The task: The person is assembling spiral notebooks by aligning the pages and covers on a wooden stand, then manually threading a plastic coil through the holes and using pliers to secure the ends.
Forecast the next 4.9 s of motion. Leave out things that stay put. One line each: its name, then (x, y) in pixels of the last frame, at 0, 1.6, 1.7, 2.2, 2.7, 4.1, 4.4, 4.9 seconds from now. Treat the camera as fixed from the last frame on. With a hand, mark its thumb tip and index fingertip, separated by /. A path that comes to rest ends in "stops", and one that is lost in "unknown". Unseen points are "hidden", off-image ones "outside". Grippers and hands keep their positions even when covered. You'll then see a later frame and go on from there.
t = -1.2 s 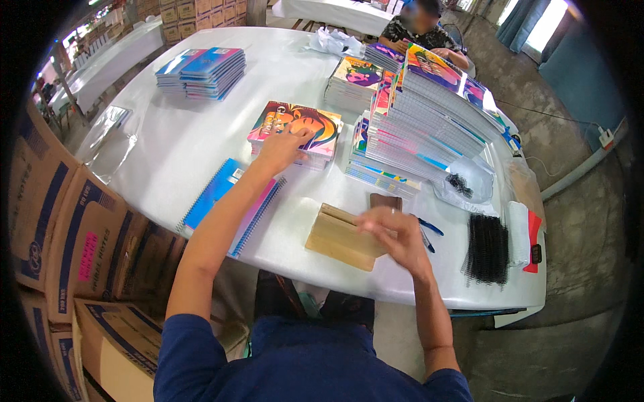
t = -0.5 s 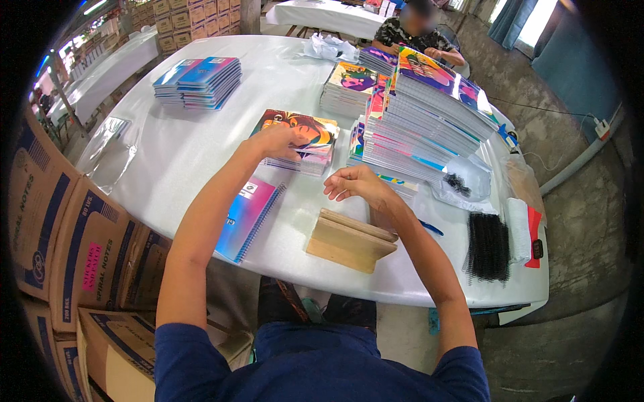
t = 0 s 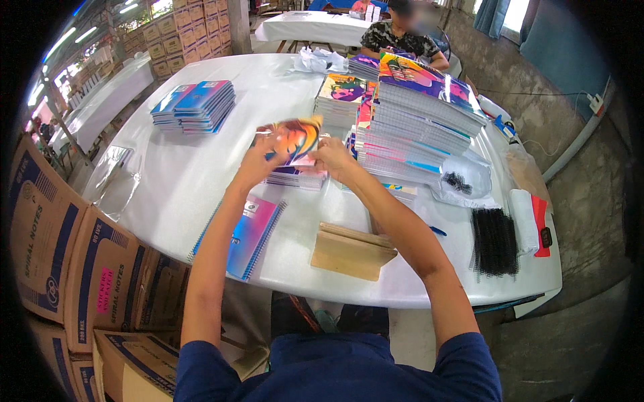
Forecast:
Glam Girl notebook: (289, 143) (349, 237) (349, 237) (344, 235) (343, 235) (349, 239) stops
black spiral coil: hidden hidden (473, 230) (443, 244) (432, 253) (419, 254) (421, 249) (413, 246)
brown rubber pad: (385, 220) (385, 220) (385, 220) (385, 220) (385, 220) (398, 234) (401, 229) (394, 227)
left hand: (283, 153)/(276, 129) (271, 226)/(238, 191) (273, 218)/(243, 181) (390, 250)/(398, 218) (393, 250)/(401, 226) (388, 258)/(399, 198) (386, 252)/(393, 191) (379, 251)/(387, 190)
right hand: (310, 154)/(309, 145) (465, 226)/(469, 225) (471, 233)/(474, 230) (424, 239)/(421, 233) (413, 250)/(411, 248) (416, 242)/(398, 231) (431, 230)/(404, 226) (415, 228)/(391, 228)

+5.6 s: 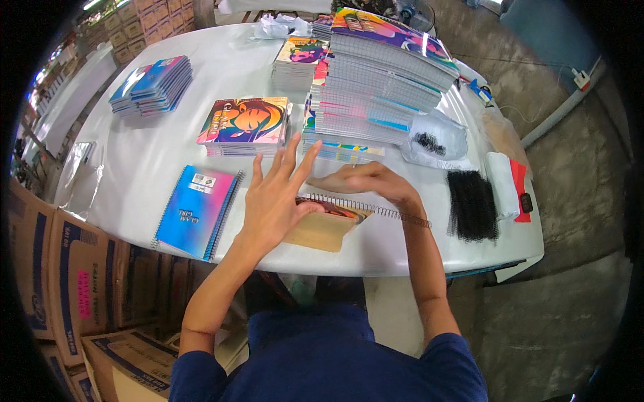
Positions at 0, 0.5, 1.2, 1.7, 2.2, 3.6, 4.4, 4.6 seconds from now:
Glam Girl notebook: (318, 206) (312, 203) (309, 201) (310, 202) (303, 188) (295, 192) (198, 212) (195, 209)
black spiral coil: (364, 207) (338, 200) (310, 193) (303, 193) (304, 173) (322, 205) (224, 222) (222, 218)
brown rubber pad: (337, 183) (321, 176) (302, 171) (288, 176) (342, 172) (341, 186) stops
blue-handled pliers: (399, 193) (399, 193) (399, 193) (399, 193) (399, 193) (344, 247) (383, 195) (385, 195)
left hand: (317, 210)/(317, 142) (304, 203)/(281, 133) (280, 191)/(233, 151) (276, 191)/(247, 155) (255, 151)/(259, 147) (296, 228)/(314, 194) (224, 269)/(214, 233) (224, 262)/(211, 227)
right hand: (341, 190)/(331, 184) (349, 171)/(324, 169) (327, 161)/(305, 164) (298, 175)/(291, 174) (343, 201)/(339, 172) (356, 250)/(345, 244) (382, 202)/(388, 187) (383, 203)/(389, 188)

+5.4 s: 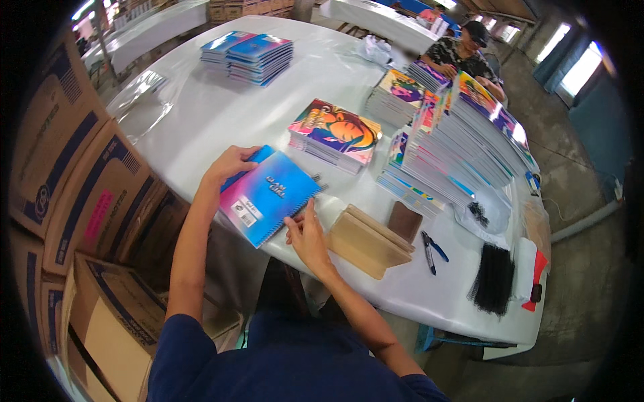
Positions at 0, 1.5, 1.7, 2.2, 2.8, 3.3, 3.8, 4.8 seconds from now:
Glam Girl notebook: (268, 197) (252, 188) stops
Glam Girl notebook: (337, 129) (337, 132) (343, 138) (408, 213) (381, 231) (385, 230) (385, 230) (365, 225)
black spiral coil: hidden hidden hidden hidden hidden hidden (482, 257) (455, 267)
left hand: (255, 167)/(259, 149) (330, 163)/(340, 137) (326, 161)/(322, 125) (380, 194)/(392, 169) (357, 220)/(353, 178) (312, 188)/(288, 151) (373, 209)/(376, 162) (414, 252)/(431, 232)
right hand: (286, 221)/(308, 198) (374, 150)/(357, 161) (357, 150)/(358, 143) (428, 246)/(433, 235) (391, 260)/(409, 244) (482, 258)/(489, 259) (488, 244)/(489, 241) (433, 258)/(432, 250)

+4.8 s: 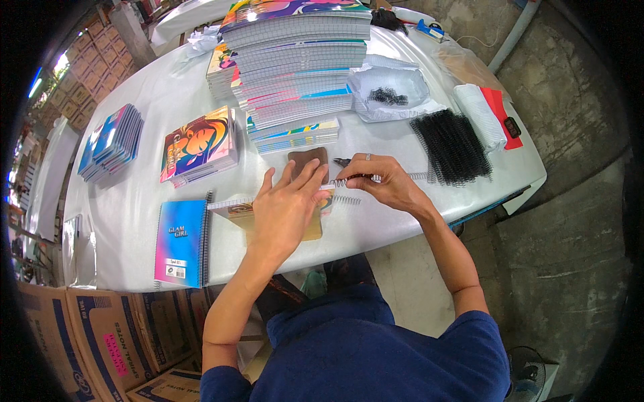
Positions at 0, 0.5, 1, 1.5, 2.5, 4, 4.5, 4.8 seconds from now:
Glam Girl notebook: (268, 204) (267, 203) (267, 205) (268, 212) (270, 203) (282, 201) stops
black spiral coil: (377, 178) (377, 171) (357, 191) (371, 214) (354, 188) (331, 190) (317, 190) (279, 190)
black spiral coil: (340, 200) (346, 176) (351, 152) stops
brown rubber pad: (309, 163) (309, 163) (309, 163) (309, 163) (336, 174) (292, 180) (274, 184) (263, 182)
left hand: (323, 195)/(325, 164) (325, 199)/(325, 169) (333, 202)/(334, 170) (343, 217)/(342, 173) (317, 200)/(289, 138) (286, 203)/(251, 142) (265, 205)/(223, 150) (252, 206)/(189, 169)
right hand: (346, 187)/(340, 180) (348, 188)/(346, 181) (343, 196)/(346, 186) (348, 193)/(339, 182) (357, 168)/(331, 162) (311, 173)/(290, 170) (279, 182)/(272, 176) (268, 178)/(262, 179)

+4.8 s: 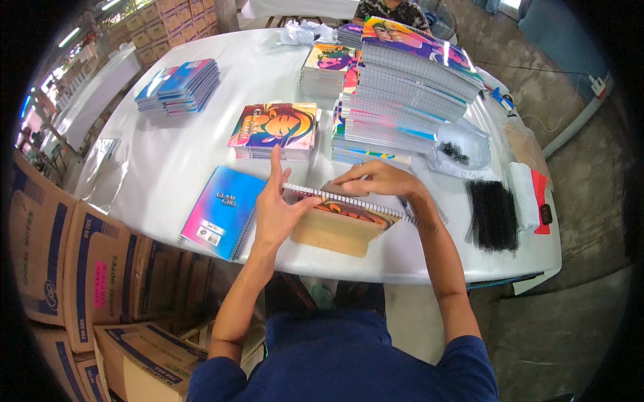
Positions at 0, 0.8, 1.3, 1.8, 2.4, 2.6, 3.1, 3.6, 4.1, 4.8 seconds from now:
Glam Girl notebook: (222, 212) (222, 212) (303, 162) (319, 191) (315, 190) (320, 190) (318, 192) (219, 186) (225, 197) (221, 202)
black spiral coil: (352, 201) (348, 201) (319, 133) (362, 200) (356, 196) (362, 197) (354, 202) (219, 189) (220, 203) (180, 203)
brown rubber pad: (342, 188) (324, 184) (356, 189) stops
blue-handled pliers: (406, 208) (406, 208) (406, 208) (396, 232) (370, 266) (381, 249) (363, 255) (410, 200) (410, 203) (413, 208)
left hand: (321, 205)/(276, 146) (311, 197)/(275, 154) (238, 121)/(256, 112) (346, 232)/(345, 198) (347, 224)/(341, 191) (348, 226)/(349, 193) (327, 228)/(339, 193) (214, 228)/(207, 197) (203, 231)/(194, 200) (176, 177)/(179, 157)
right hand: (350, 186)/(337, 185) (333, 178)/(322, 174) (380, 210)/(383, 189) (389, 242)/(394, 224) (355, 270)/(363, 253) (370, 254)/(377, 236) (364, 250)/(358, 248) (409, 204)/(413, 194) (416, 196)/(420, 186) (249, 209)/(258, 184)

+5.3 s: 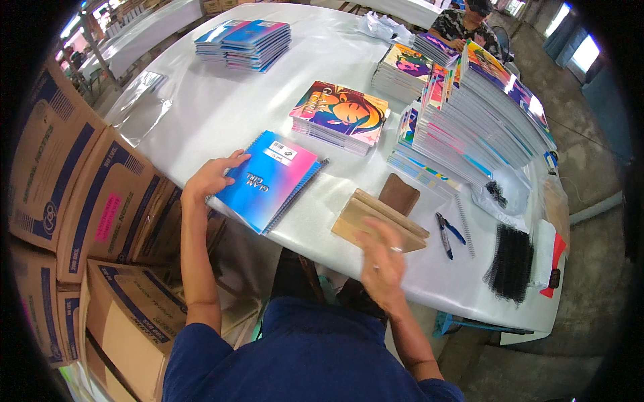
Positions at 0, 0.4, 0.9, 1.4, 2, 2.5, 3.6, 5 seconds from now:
Glam Girl notebook: (340, 111) (340, 111) (361, 122) (420, 212) (386, 209) (386, 209) (376, 209) (383, 209)
black spiral coil: (465, 225) (465, 225) (465, 225) (465, 225) (468, 229) (471, 220) (469, 256) (451, 243)
brown rubber pad: (399, 195) (399, 195) (399, 195) (399, 195) (399, 195) (399, 195) (399, 195) (431, 222)
left hand: (238, 182)/(252, 150) (349, 143)/(362, 114) (342, 139)/(338, 103) (387, 193)/(397, 176) (345, 190)/(321, 139) (420, 231)/(439, 180) (431, 247)/(448, 221) (416, 237)/(445, 178)
right hand: (362, 237)/(359, 225) (394, 223)/(395, 208) (371, 132)/(369, 131) (438, 245)/(442, 238) (441, 217)/(443, 203) (461, 220)/(463, 210) (442, 252)/(447, 241) (454, 236)/(432, 218)

